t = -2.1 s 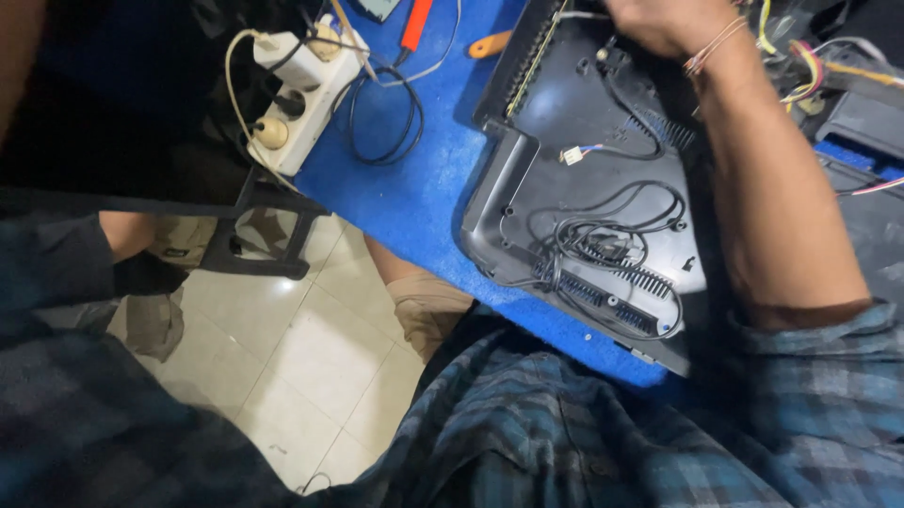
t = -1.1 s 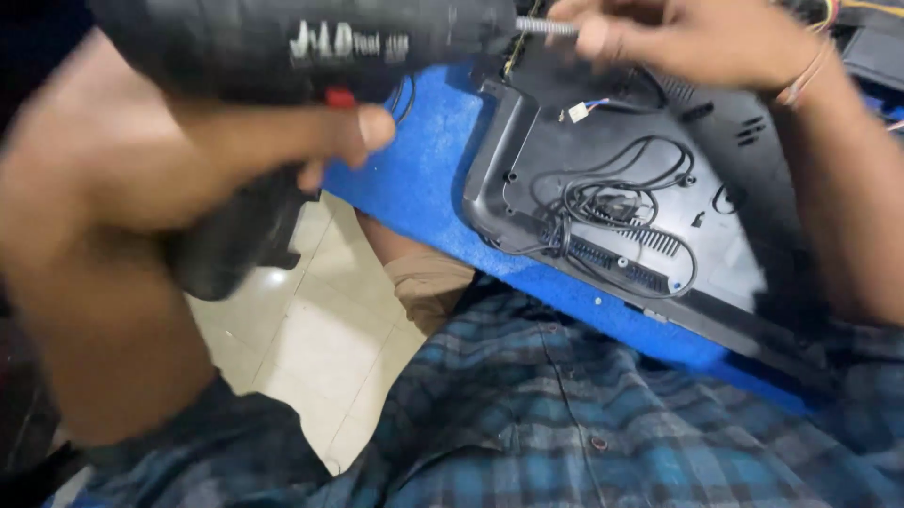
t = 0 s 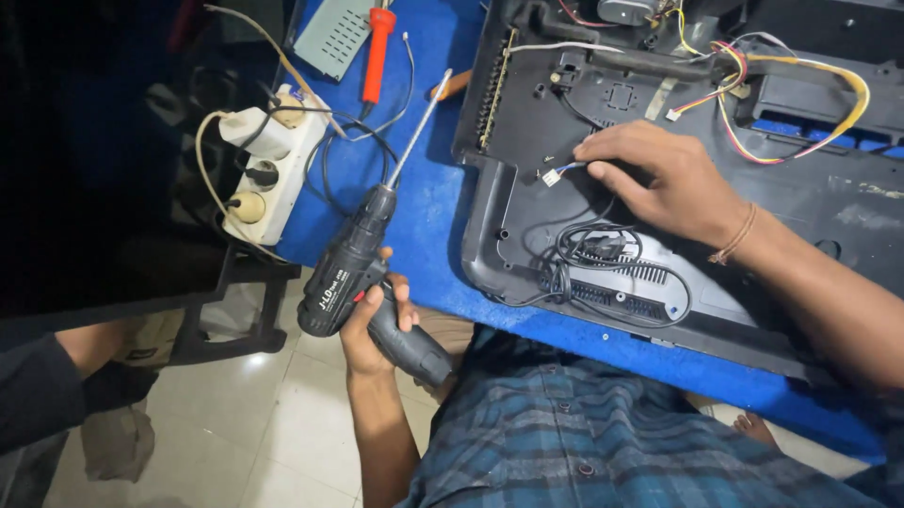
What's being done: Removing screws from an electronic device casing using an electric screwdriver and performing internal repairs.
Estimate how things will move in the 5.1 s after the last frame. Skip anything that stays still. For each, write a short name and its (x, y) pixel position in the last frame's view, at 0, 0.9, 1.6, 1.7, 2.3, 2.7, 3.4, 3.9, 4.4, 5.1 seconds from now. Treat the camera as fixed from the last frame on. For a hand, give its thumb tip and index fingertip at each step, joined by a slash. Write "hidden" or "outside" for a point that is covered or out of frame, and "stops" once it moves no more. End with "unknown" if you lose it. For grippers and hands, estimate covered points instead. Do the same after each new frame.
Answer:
black cordless screwdriver: (353, 275) (362, 274) (362, 271) (360, 271) (360, 272) (363, 270) (361, 270) (359, 278) (353, 272) (362, 206)
black cable with white connector: (582, 158) (621, 140) (643, 147) (642, 147) (630, 154) (630, 152) (625, 143) stops
pair of small screws: (547, 158) (547, 158) (547, 158) (547, 158) (547, 158) (547, 158) hidden hidden (649, 145) (689, 248)
left hand: (380, 291)/(389, 255) (393, 289)/(400, 254) (393, 288)/(401, 254) (393, 289)/(401, 255) (392, 287)/(401, 255) (399, 282)/(406, 255) (396, 284)/(406, 256) (392, 292)/(403, 259) (385, 283)/(388, 252) (388, 217)/(390, 194)
right hand: (591, 169)/(579, 157) (667, 125)/(633, 164) (712, 118)/(696, 170) (673, 152)/(694, 190) (643, 219)/(684, 220) (626, 186)/(654, 208) (528, 182)/(525, 175) (552, 195)/(552, 188) (657, 135)/(662, 131) (701, 304)/(705, 290)

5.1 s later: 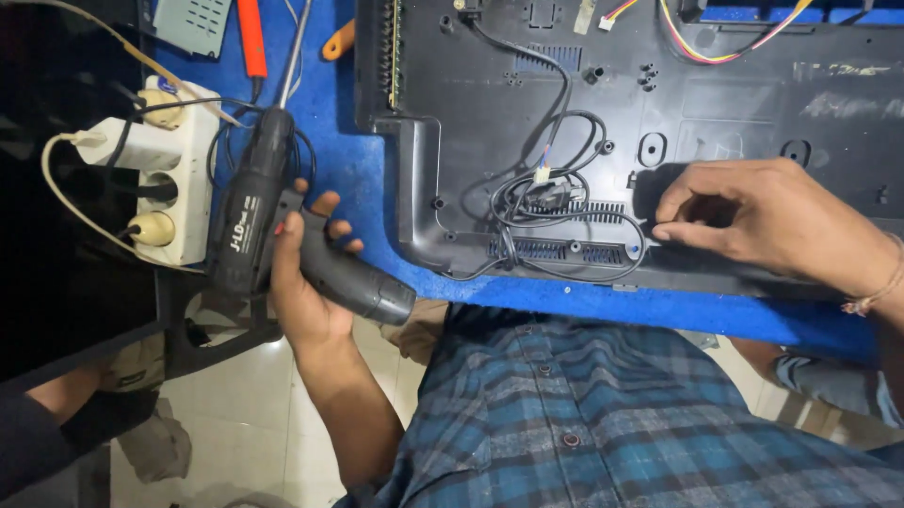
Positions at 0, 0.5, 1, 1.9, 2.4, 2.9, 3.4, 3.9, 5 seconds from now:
black cordless screwdriver: (263, 212) (266, 195) (241, 208) (214, 204) (217, 204) (213, 203) (230, 195) (232, 175) (240, 187)
narrow button circuit board: (394, 54) (394, 54) (394, 54) (379, 56) (393, 48) (375, 25) outside (598, 47) (640, 85)
pair of small screws: (645, 180) (683, 241) stops
left hand: (294, 220)/(298, 188) (289, 204)/(303, 180) (267, 210)/(311, 182) (252, 210)/(290, 174) (252, 206)/(288, 172) (251, 207)/(287, 174) (259, 197)/(308, 170) (262, 209)/(304, 188) (271, 108)/(276, 123)
right hand: (661, 244)/(664, 226) (682, 202)/(690, 202) (411, 72)/(404, 56) (388, 49)/(372, 45) (400, 3)/outside outside outside (658, 14)/(653, 11) (690, 67)/(673, 40)

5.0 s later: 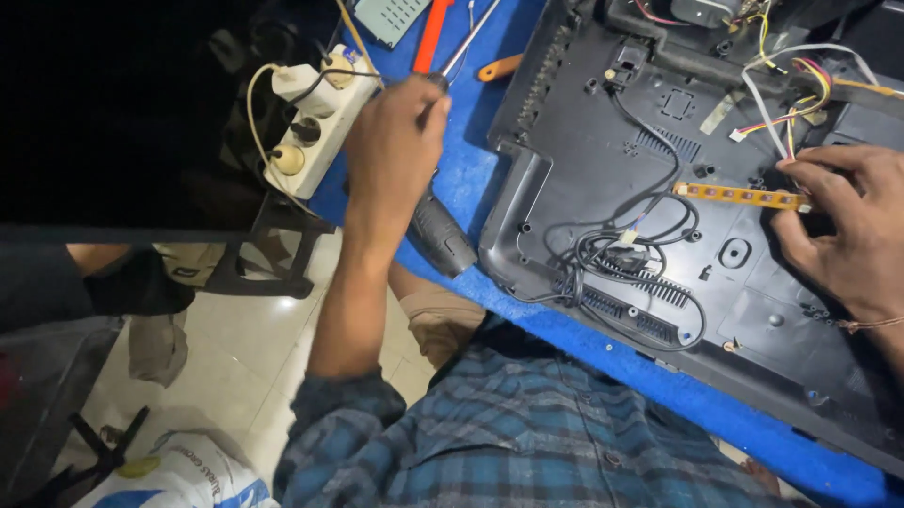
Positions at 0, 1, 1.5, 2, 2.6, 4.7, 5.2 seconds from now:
orange-handled brush: (500, 68) outside (506, 30) (577, 20) hidden hidden (559, 54)
left hand: (439, 103)/(436, 115) (421, 22)/(409, 22) (520, 38)/(514, 39) (616, 9)/(573, 25) (542, 34)/(569, 50) unknown

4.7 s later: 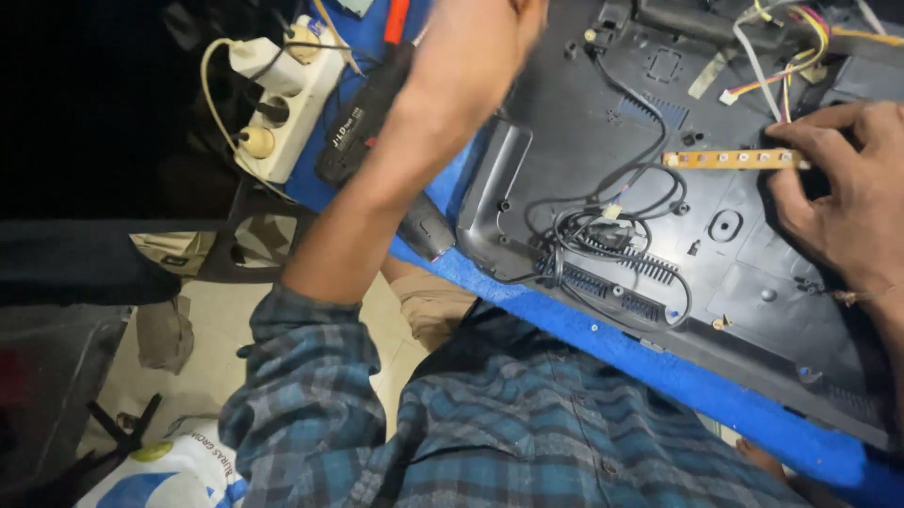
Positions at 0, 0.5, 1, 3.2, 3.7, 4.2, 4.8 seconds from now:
orange-handled brush: hidden (525, 9) (529, 15) (543, 20) (562, 23) (547, 23) (547, 17)

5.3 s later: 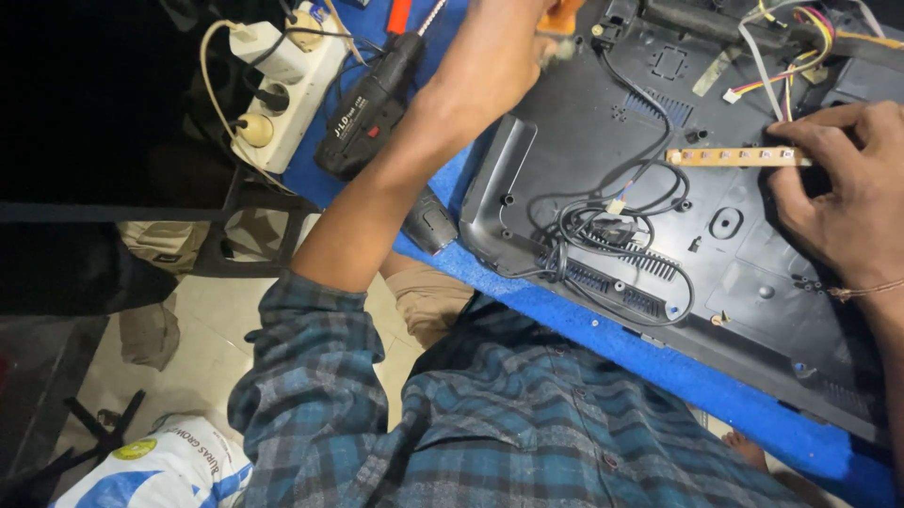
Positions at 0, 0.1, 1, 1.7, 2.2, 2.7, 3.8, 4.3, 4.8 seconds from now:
orange-handled brush: (561, 17) (564, 20) (562, 27) (566, 19) (560, 25) (598, 65) hidden (560, 27) hidden
left hand: (543, 43)/(549, 29) (553, 42)/(562, 25) (541, 40)/(546, 30) (546, 47)/(564, 22) (515, 49)/(559, 31) (549, 60)/(562, 56) unknown

